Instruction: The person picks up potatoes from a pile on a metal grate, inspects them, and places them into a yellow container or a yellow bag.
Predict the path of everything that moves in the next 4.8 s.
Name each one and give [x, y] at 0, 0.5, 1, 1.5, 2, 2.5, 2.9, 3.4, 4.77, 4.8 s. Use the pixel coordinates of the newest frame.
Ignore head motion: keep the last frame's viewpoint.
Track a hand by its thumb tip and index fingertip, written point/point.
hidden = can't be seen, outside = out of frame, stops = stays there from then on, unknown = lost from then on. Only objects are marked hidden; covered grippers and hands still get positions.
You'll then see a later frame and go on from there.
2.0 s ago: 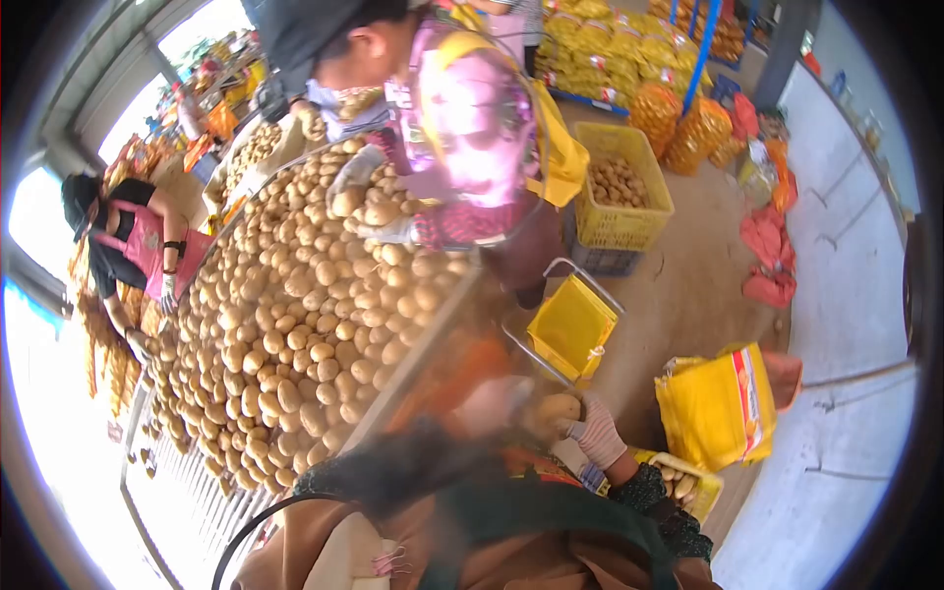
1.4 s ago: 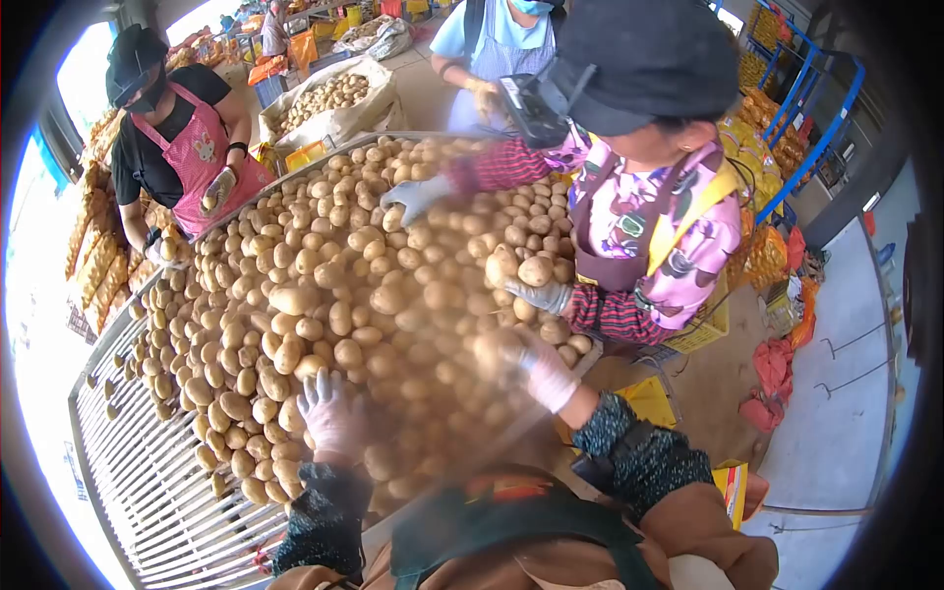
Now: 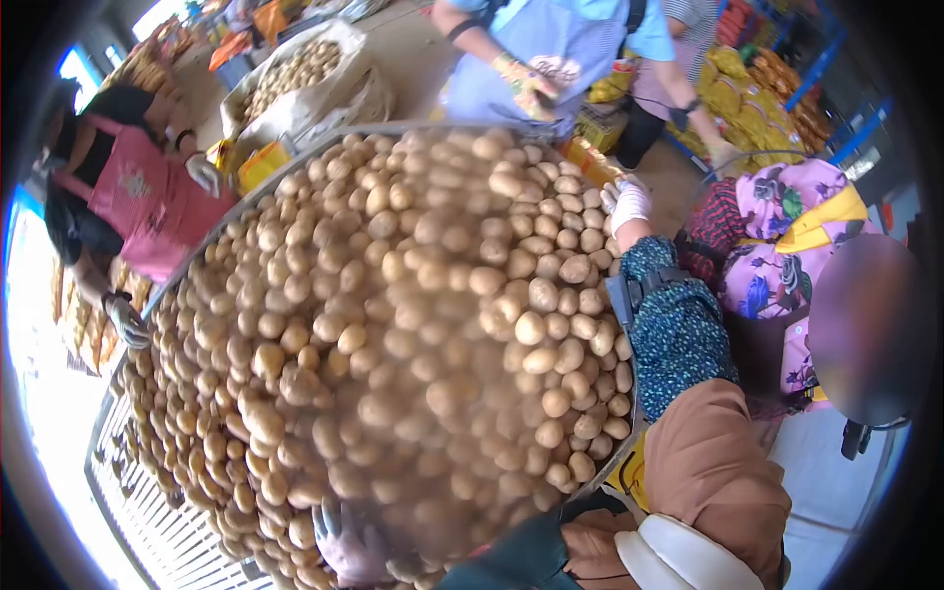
large pale potato: hidden hidden [337, 492] [323, 567] [305, 519] hidden hidden hidden hidden hidden
oval pale potato: hidden hidden hidden hidden hidden hidden [329, 544] [325, 568] outside outside
left hand: [371, 529]/[345, 501] [363, 534]/[343, 516] [331, 569]/[330, 552] outside/[309, 545] [300, 586]/[313, 584] outside outside outside outside outside
right hand: [624, 176]/[628, 172] [407, 471]/[398, 457] [333, 480]/[334, 479] [333, 546]/[345, 575] [303, 520]/[302, 502] outside/[341, 589] [323, 552]/[309, 527] [313, 562]/[308, 551] outside outside

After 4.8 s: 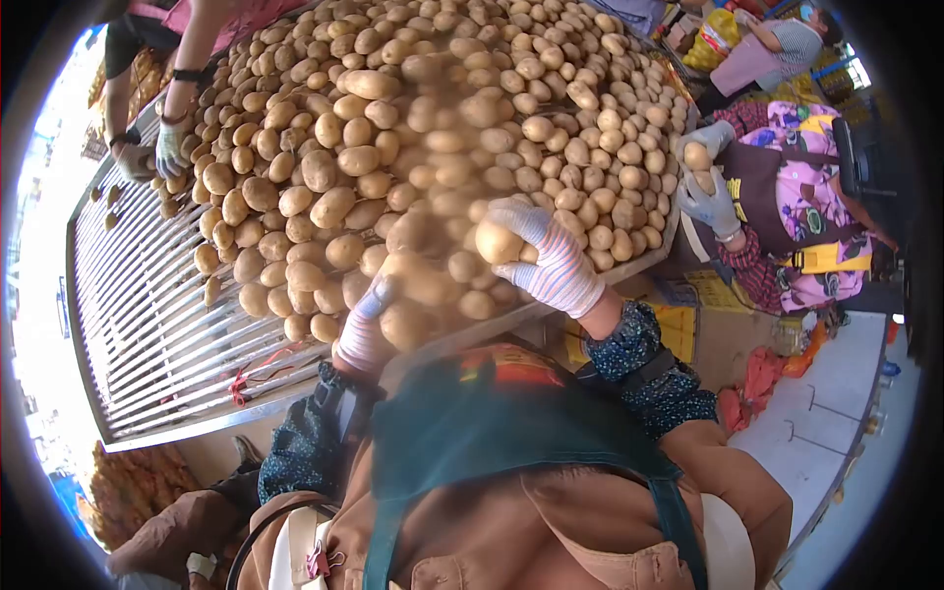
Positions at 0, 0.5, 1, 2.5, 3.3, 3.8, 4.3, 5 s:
large tan potato: [403, 324] [617, 358] [668, 365] hidden hidden hidden hidden hidden
oblong tan potato: [415, 276] [638, 336] [678, 353] hidden hidden hidden hidden hidden
oval pale potato: [527, 254] [666, 373] [668, 383] hidden hidden hidden hidden hidden
round pale potato: [500, 240] [673, 336] [677, 368] hidden hidden hidden hidden hidden
large brownish potato: hidden hidden hidden [374, 263] [390, 233] [394, 268] [354, 271] [355, 283]
large oblong potato: hidden hidden hidden hidden hidden [414, 229] [362, 225] [365, 235]
small tan potato: hidden hidden hidden hidden [501, 222] [481, 219] [462, 216] [479, 275]
left hand: [386, 279]/[430, 258] [642, 320]/[639, 324] [681, 345]/[676, 352] [371, 249]/[385, 247] [367, 208]/[398, 205] [380, 223]/[426, 219] [325, 225]/[379, 220] [322, 241]/[367, 228]
right hand: [496, 263]/[492, 213] [690, 339]/[666, 329] [670, 377]/[669, 375] [497, 220]/[510, 205] [491, 236]/[508, 195] [460, 218]/[457, 192] [456, 225]/[467, 200] [494, 284]/[482, 250]

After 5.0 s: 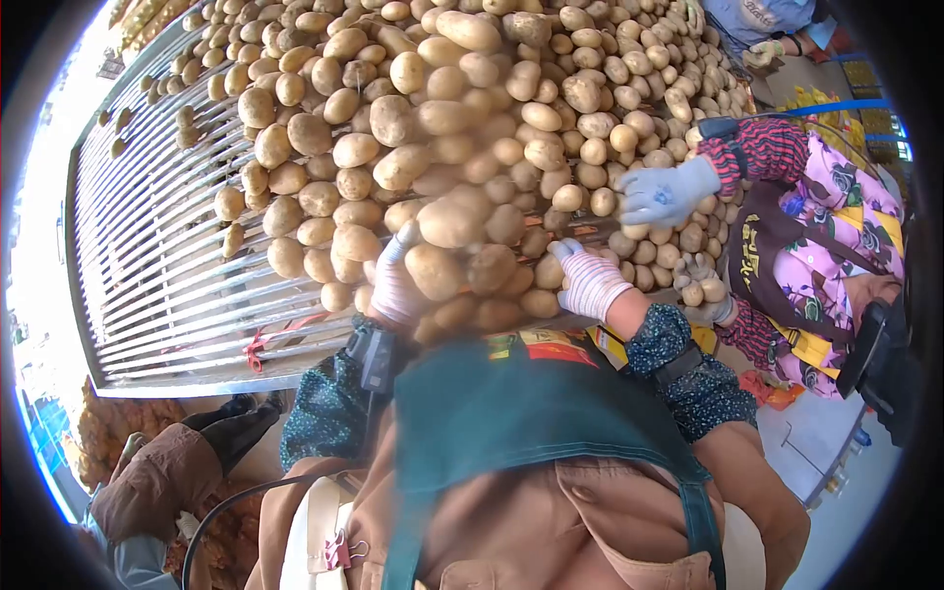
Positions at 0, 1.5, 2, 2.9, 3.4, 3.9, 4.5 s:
large brownish potato: [435, 271] [571, 324] [683, 398] hidden hidden hidden hidden
large oblong potato: [454, 218] [597, 280] [702, 378] hidden hidden hidden hidden
small tan potato: [550, 271] [630, 328] [683, 407] hidden hidden hidden hidden
round pale potato: hidden [633, 272] [695, 371] hidden hidden hidden hidden
small brownish potato: hidden hidden hidden hidden hidden [653, 266] [645, 294]
oval pale potato: hidden hidden hidden hidden [616, 280] [616, 280] [627, 262]
left hand: [404, 218]/[453, 207] [591, 280]/[607, 272] [704, 379]/[699, 376] [590, 331]/[582, 311] [507, 307]/[497, 261] [498, 325]/[502, 298] [518, 288]/[538, 271]
right hand: [564, 285]/[557, 245] [637, 292]/[625, 265] [689, 384]/[702, 363] [663, 351]/[663, 339] [547, 313]/[538, 288] [657, 246]/[649, 239] [641, 266]/[620, 243]

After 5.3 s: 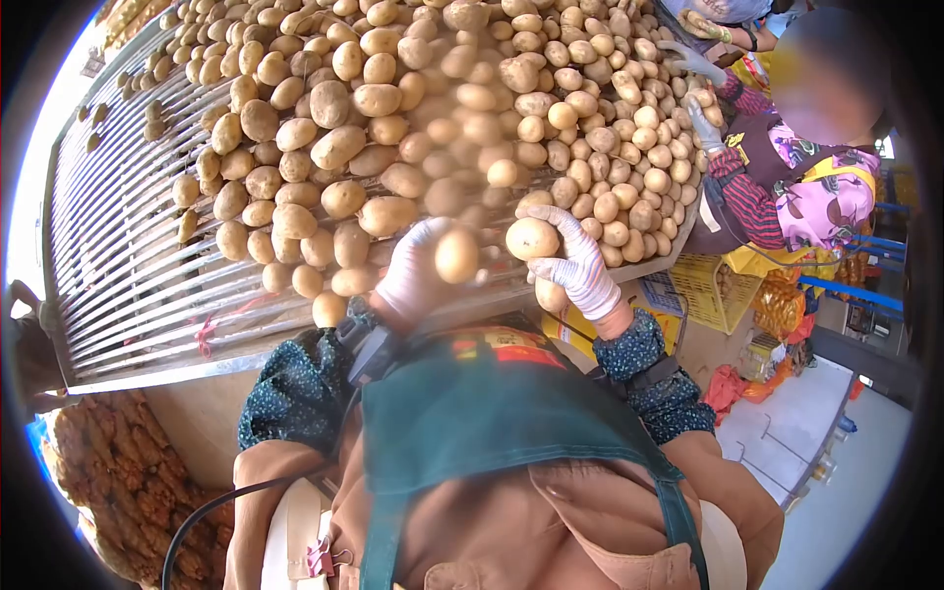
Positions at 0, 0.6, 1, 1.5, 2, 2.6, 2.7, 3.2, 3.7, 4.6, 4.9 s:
small brownish potato: [550, 291] [598, 260] [683, 163] [712, 92] hidden hidden hidden hidden hidden hidden hidden
oval pale potato: [533, 239] [594, 216] [687, 115] hidden hidden hidden hidden hidden hidden hidden hidden
oval yellowish potato: [457, 255] [454, 254] [499, 205] [489, 178] [500, 184] [444, 201] [422, 208] [419, 231] [395, 236] [495, 253] [585, 271]
large tan potato: hidden hidden hidden hidden hidden [478, 172] [452, 174] [450, 194] [424, 196] [519, 215] [609, 249]
small round potato: hidden hidden hidden hidden hidden hidden hidden hidden [577, 167] [637, 236] [651, 306]
oval pale potato: hidden hidden hidden hidden hidden hidden hidden hidden hidden [625, 199] [646, 272]
left hand: [440, 216]/[482, 227] [446, 208]/[472, 231] [486, 157]/[513, 183] [464, 138]/[490, 158] [489, 148]/[514, 160] [459, 149]/[485, 166] [434, 154]/[466, 175] [418, 175]/[461, 182] [396, 188]/[437, 181] [502, 201]/[525, 201] [603, 234]/[612, 249]
right hand: [533, 264]/[529, 211] [604, 202]/[586, 213] [691, 129]/[676, 123] [728, 81]/[720, 85] [632, 110]/[627, 106] [588, 158]/[584, 153] [558, 167]/[558, 156] [525, 172]/[513, 139] [593, 171]/[579, 146] [658, 200]/[609, 188] [668, 281]/[639, 269]

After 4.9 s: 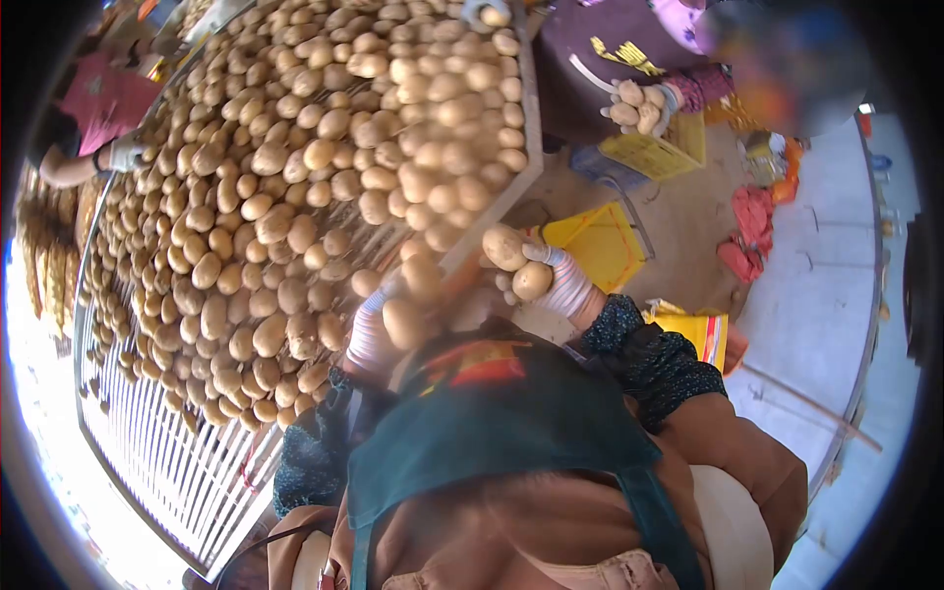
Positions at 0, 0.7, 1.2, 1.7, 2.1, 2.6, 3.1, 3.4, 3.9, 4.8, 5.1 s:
left hand: [396, 275]/[433, 265] [556, 251]/[557, 253] [344, 296]/[355, 285] [300, 289]/[312, 279] [291, 281]/[306, 272] [284, 266]/[314, 264] [274, 274]/[312, 271] [283, 284]/[315, 275] [269, 299]/[323, 256] [281, 289]/[325, 264] [283, 285]/[318, 263]
right hand: [535, 242]/[499, 244] [609, 279]/[600, 271] [449, 222]/[452, 176] [367, 235]/[348, 215] [341, 219]/[339, 209] [337, 222]/[342, 198] [386, 238]/[380, 210] [418, 179]/[421, 155] [392, 187]/[402, 181] [453, 177]/[481, 159] [442, 173]/[449, 168]

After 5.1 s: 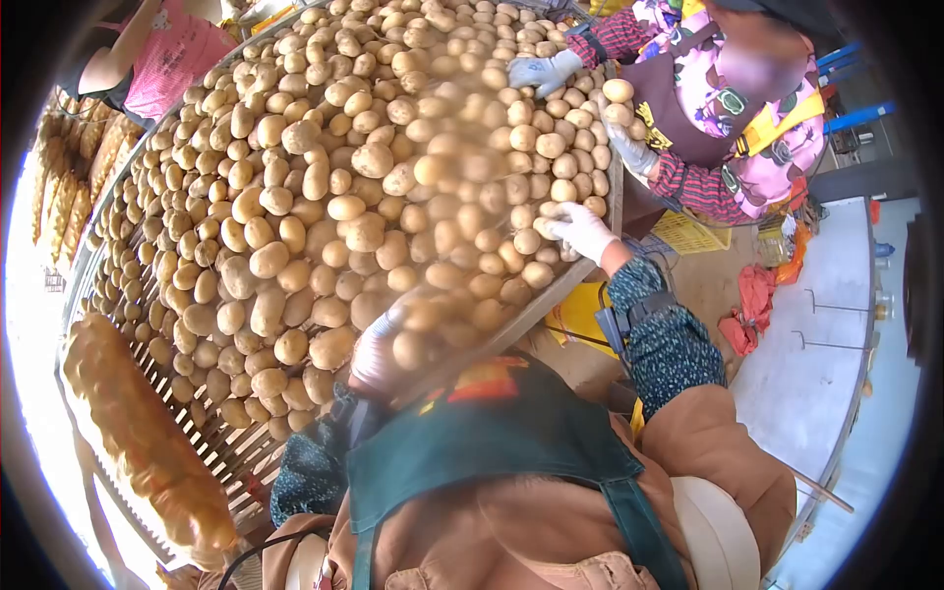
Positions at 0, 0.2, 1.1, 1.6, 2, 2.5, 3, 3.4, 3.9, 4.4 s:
handful of tan potatoes: [429, 327] [428, 321] [429, 312] [428, 323] [431, 342] [446, 355] [543, 339] [634, 341] [660, 338] [662, 330]
oblong pale potato: [547, 227] [512, 222] [520, 216] [524, 212] hidden hidden hidden hidden hidden hidden
round brownish potato: hidden hidden hidden hidden [512, 244] [525, 264] [623, 292] [661, 353] [670, 354] [670, 342]
left hand: [405, 303]/[433, 287] [408, 299]/[429, 277] [399, 282]/[442, 286] [387, 290]/[446, 288] [393, 307]/[442, 302] [411, 325]/[455, 317] [518, 297]/[554, 305] [636, 309]/[639, 325] [662, 311]/[667, 327] [667, 309]/[670, 319]
right hand: [545, 225]/[547, 221] [523, 232]/[520, 202] [510, 201]/[517, 178] [548, 210]/[519, 199] [502, 256]/[504, 212] [518, 276]/[521, 237] [644, 275]/[613, 288] [679, 344]/[656, 346] [685, 344]/[665, 344] [687, 333]/[668, 329]

